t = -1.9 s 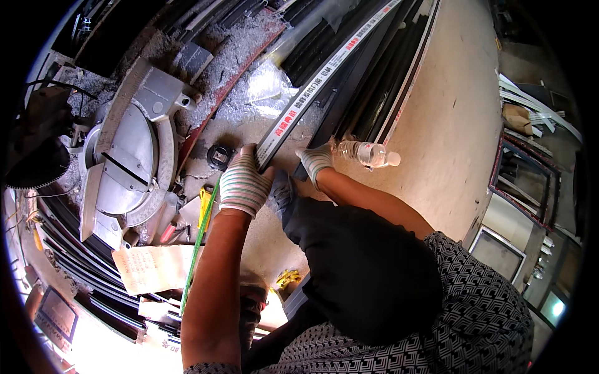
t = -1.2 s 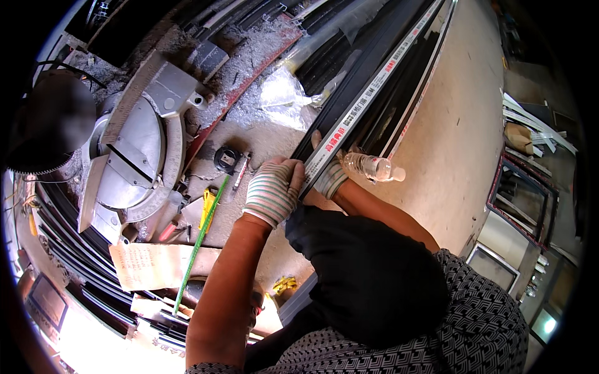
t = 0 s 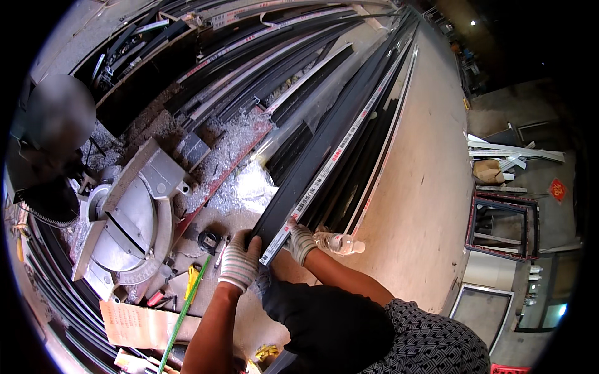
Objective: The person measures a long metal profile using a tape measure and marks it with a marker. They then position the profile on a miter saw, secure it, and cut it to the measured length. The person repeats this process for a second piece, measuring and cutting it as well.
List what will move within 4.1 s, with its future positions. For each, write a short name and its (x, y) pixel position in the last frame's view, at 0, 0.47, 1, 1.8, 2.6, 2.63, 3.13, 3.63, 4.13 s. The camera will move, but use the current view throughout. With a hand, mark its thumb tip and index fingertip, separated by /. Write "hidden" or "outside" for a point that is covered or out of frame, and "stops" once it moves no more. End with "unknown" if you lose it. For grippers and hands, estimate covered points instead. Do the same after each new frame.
long dark grey metal profile with printed film on one side: (320, 150) (335, 137) (315, 151) (270, 172) (260, 182) (261, 183) (278, 175) (267, 139) (258, 150)
left hand: (257, 238)/(253, 234) (267, 250)/(266, 247) (236, 252)/(238, 248) (186, 241)/(235, 252) (194, 263)/(234, 248) (197, 261)/(234, 248) (203, 259)/(199, 242) (213, 259)/(197, 249) (170, 312)/(160, 300)
right hand: (291, 216)/(283, 224) (327, 168)/(297, 167) (283, 157)/(282, 167) (279, 138)/(272, 147) (286, 133)/(271, 142) (287, 133)/(272, 141) (282, 139)/(273, 157) (259, 149)/(251, 160) (262, 119)/(261, 125)

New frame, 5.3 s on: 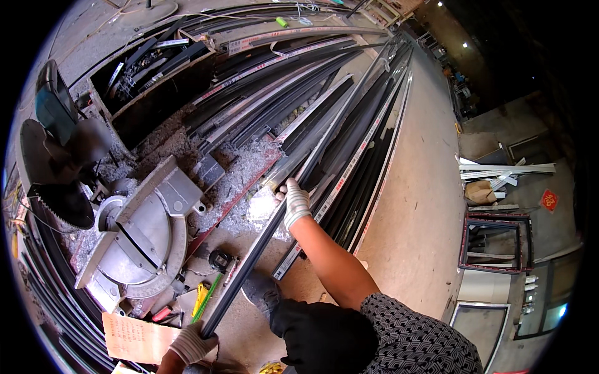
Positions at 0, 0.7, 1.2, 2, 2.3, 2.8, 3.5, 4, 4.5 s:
long dark grey metal profile with printed film on one side: (295, 192) (290, 191) (294, 197) (285, 195) (286, 193) (296, 198) (282, 200) (272, 201) (259, 217)
left hand: (217, 340)/(207, 339) (201, 332)/(188, 326) (224, 344)/(220, 345) (208, 331)/(210, 335) (209, 333)/(193, 328) (222, 345)/(215, 346) (201, 334)/(190, 331) (196, 325)/(181, 317) (196, 322)/(186, 320)
right hand: (290, 176)/(288, 185) (291, 167)/(284, 178) (290, 187)/(286, 197) (300, 173)/(287, 185) (298, 174)/(282, 183) (301, 177)/(292, 190) (279, 179)/(279, 187) (276, 174)/(268, 181) (283, 163)/(279, 178)

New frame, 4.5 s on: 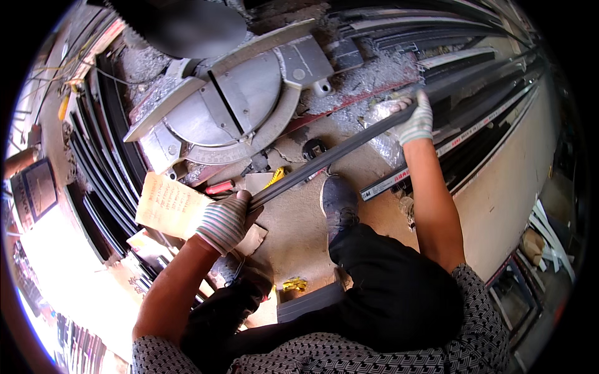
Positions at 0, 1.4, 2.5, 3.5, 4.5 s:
long dark grey metal profile with printed film on one side: (384, 126) (339, 77) (346, 48) (329, 41) (332, 36)
left hand: (257, 210)/(245, 204) (213, 157)/(199, 143) (211, 126)/(200, 114) (220, 116)/(206, 112) (218, 103)/(209, 99)
right hand: (421, 88)/(412, 98) (401, 45)/(394, 51) (338, 61)/(327, 36) (358, 44)/(347, 26) (357, 41)/(349, 22)

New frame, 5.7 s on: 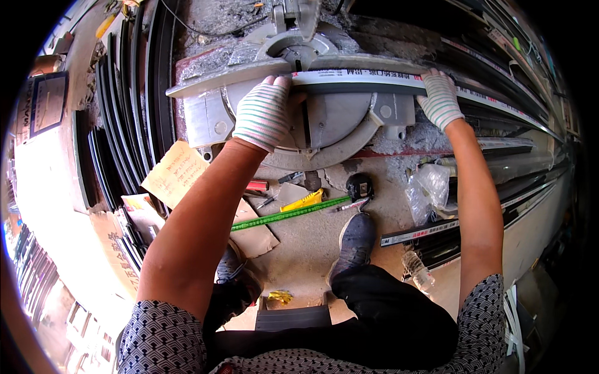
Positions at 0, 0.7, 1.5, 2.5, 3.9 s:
long dark grey metal profile with printed film on one side: (416, 85) (418, 86) (429, 87) (437, 89) (428, 90)
left hand: (300, 96)/(290, 85) (296, 96)/(287, 85) (244, 81)/(229, 60) (224, 82)/(210, 70) (225, 84)/(211, 77)
right hand: (421, 95)/(422, 75) (402, 94)/(413, 50) (394, 93)/(411, 53) stops

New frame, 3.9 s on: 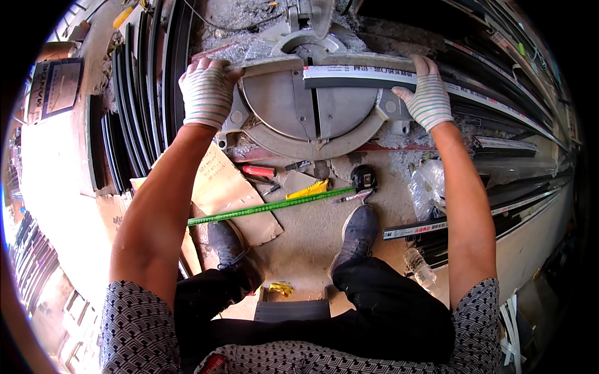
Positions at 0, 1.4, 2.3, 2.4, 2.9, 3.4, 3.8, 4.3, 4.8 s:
long dark grey metal profile with printed film on one side: (431, 87) (429, 88) (419, 84) (417, 83) (409, 80) (409, 83) (412, 89) (424, 92) (427, 96)
left hand: (239, 74)/(227, 67) (242, 82)/(230, 60) (316, 105)/(307, 84) (318, 106)/(307, 85) (318, 107)/(310, 88) (321, 106)/(310, 90) (319, 105)/(309, 93) (317, 105)/(306, 93) (316, 105)/(309, 88)
right hand: (396, 88)/(414, 55) (398, 89)/(415, 55) (400, 91)/(418, 56) (400, 92)/(420, 56) (402, 94)/(425, 56) (401, 96)/(426, 55) (414, 100)/(434, 66) (428, 104)/(425, 79) (428, 105)/(424, 92)

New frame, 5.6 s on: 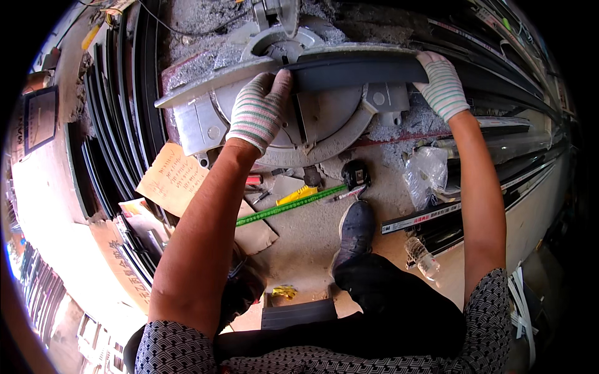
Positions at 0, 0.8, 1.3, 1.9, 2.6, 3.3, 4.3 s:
left hand: (290, 74)/(284, 83) (293, 93)/(276, 86) (293, 92)/(275, 86) (293, 91)/(275, 84) (286, 94)/(269, 83) (206, 83)/(194, 80) (208, 86)/(194, 83)
right hand: (417, 78)/(416, 52) (411, 80)/(413, 56) (387, 81)/(398, 32) (387, 80)/(398, 35) (383, 78)/(398, 37) stops

